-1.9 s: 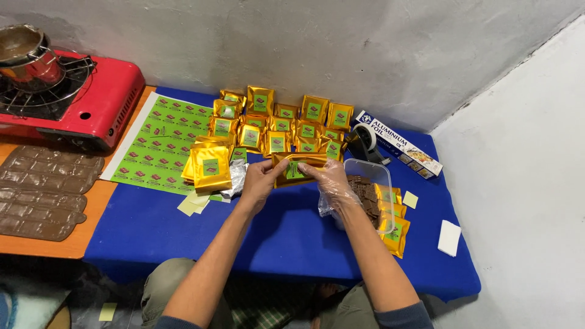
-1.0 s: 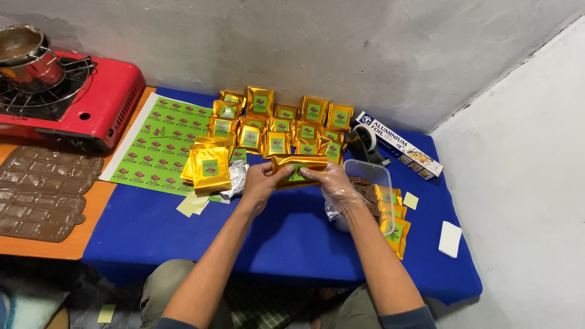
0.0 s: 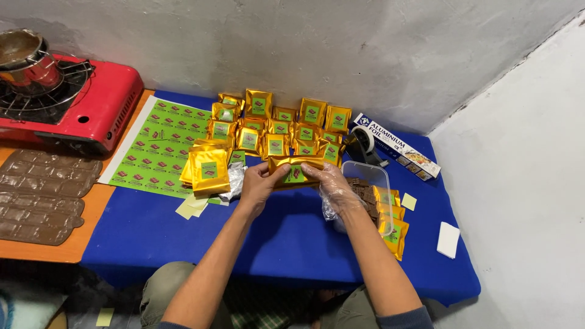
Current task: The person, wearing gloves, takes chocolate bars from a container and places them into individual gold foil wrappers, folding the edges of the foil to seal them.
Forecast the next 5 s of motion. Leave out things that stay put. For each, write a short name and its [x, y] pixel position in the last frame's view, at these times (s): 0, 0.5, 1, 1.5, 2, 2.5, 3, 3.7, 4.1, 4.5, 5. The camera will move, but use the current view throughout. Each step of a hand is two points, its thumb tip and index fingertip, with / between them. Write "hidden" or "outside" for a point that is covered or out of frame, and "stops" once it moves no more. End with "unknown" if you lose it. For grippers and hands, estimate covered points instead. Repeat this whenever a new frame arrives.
gold foil pouch with green label: [295, 172] [287, 167] [280, 162] [282, 165] [283, 164] [284, 164] [285, 164] [287, 163] [285, 162] [278, 159] [280, 162]
small silver-wrapped chocolate: hidden hidden hidden hidden hidden hidden hidden hidden hidden [275, 181] [288, 174]
left hand: [289, 166]/[283, 160] [284, 167]/[275, 157] [275, 165]/[265, 156] [276, 167]/[267, 156] [276, 167]/[268, 156] [278, 165]/[269, 156] [280, 166]/[271, 156] [286, 171]/[275, 156] [285, 168]/[274, 155] [276, 165]/[265, 154] [276, 168]/[267, 155]
right hand: [295, 164]/[298, 159] [292, 173]/[299, 163] [286, 180]/[295, 175] [285, 184]/[291, 176] [317, 157]/[322, 150] [308, 160]/[313, 154] [300, 169]/[309, 158] [285, 171]/[296, 158] [284, 169]/[295, 160] [324, 148]/[313, 154] [272, 180]/[281, 164]

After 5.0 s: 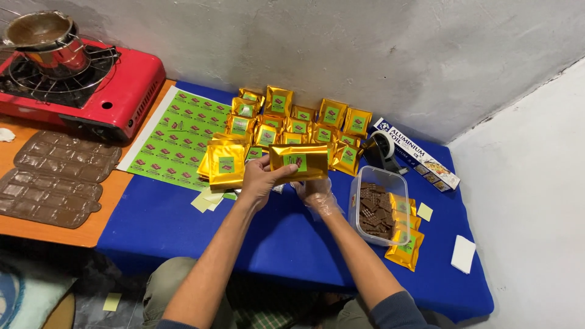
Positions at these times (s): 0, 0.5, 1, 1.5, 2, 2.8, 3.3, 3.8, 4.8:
gold foil pouch with green label: [299, 162] [302, 166] [298, 166] [303, 165] [302, 165] [303, 166] [303, 165] [308, 170] [306, 170]
small silver-wrapped chocolate: [306, 175] [321, 168] [337, 161] [336, 162] hidden hidden hidden hidden hidden
left hand: [295, 168]/[286, 154] [297, 171]/[288, 157] [292, 171]/[284, 157] [298, 169]/[289, 156] [299, 169]/[290, 156] [300, 170]/[291, 158] [299, 169]/[291, 157] [306, 176]/[299, 162] [303, 174]/[295, 158]
right hand: [288, 179]/[298, 163] [297, 180]/[297, 171] [338, 158]/[348, 153] [330, 157]/[332, 154] [320, 167]/[324, 161] [310, 168]/[316, 162] [315, 172]/[327, 162] [296, 191]/[305, 169] [304, 173]/[307, 167]

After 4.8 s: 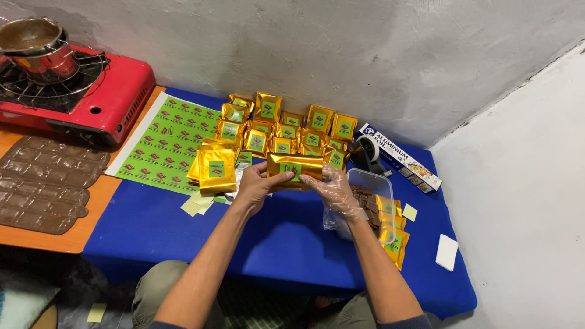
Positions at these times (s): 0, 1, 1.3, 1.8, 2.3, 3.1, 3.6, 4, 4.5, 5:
gold foil pouch with green label: [295, 172] [290, 168] [286, 165] [288, 168] stops
small silver-wrapped chocolate: [270, 192] [270, 192] [270, 192] hidden hidden [323, 164] [322, 164] [319, 164] hidden hidden
left hand: [293, 176]/[284, 161] [289, 173]/[280, 159] [283, 171]/[274, 158] [282, 168]/[274, 158] [279, 163]/[275, 158] stops
right hand: [293, 174]/[297, 168] [296, 169]/[302, 162] [299, 181]/[300, 176] [260, 192]/[275, 175] [269, 183]/[277, 175] [319, 164]/[328, 154] [318, 165]/[323, 158] [316, 165]/[319, 160] [306, 170]/[316, 161] [306, 172]/[314, 163]

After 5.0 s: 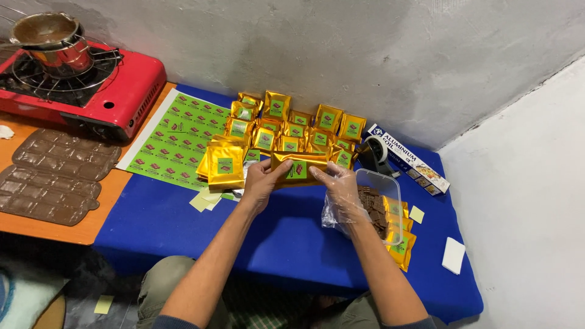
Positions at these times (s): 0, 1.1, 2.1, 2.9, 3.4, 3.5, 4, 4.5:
left hand: [290, 162]/[284, 158] [295, 168]/[285, 159] [292, 164]/[285, 160] [297, 170]/[289, 165] [293, 166]/[287, 162] [295, 165]/[288, 161] [297, 170]/[291, 165] [298, 174]/[291, 165]
right hand: [313, 172]/[321, 163] [300, 172]/[309, 165] [302, 168]/[311, 163] [310, 167]/[320, 162] [316, 163]/[319, 158] [316, 170]/[319, 162] [320, 181]/[320, 167] [306, 179]/[310, 167]

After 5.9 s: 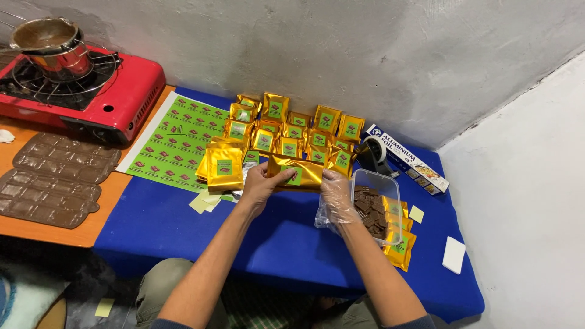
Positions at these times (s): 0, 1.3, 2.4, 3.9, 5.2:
gold foil pouch with green label: [296, 174] [290, 170] [299, 176] [278, 169] [282, 171]
left hand: [292, 171]/[286, 166] [288, 166]/[281, 165] [298, 176]/[290, 166] [274, 164]/[268, 163] [275, 166]/[270, 165]
right hand: [306, 174]/[310, 166] [312, 168]/[313, 166] [302, 170]/[307, 166] [269, 173]/[274, 172] [309, 164]/[317, 155]

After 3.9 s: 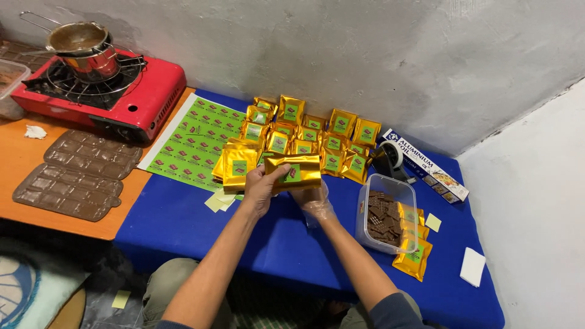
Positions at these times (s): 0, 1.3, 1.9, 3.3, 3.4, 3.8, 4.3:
gold foil pouch with green label: [293, 172] [297, 174] [299, 174] [303, 175] [302, 174] [307, 169] [317, 180]
left hand: [289, 166]/[283, 165] [290, 169]/[285, 168] [294, 170]/[287, 168] [303, 172]/[293, 168] [302, 170]/[294, 166] [306, 169]/[298, 164] [316, 174]/[312, 170]
right hand: [284, 175]/[289, 174] [325, 167]/[333, 159] [321, 166]/[325, 162] [317, 171]/[326, 165] [313, 167]/[324, 158] [313, 165]/[320, 160] [322, 177]/[328, 172]

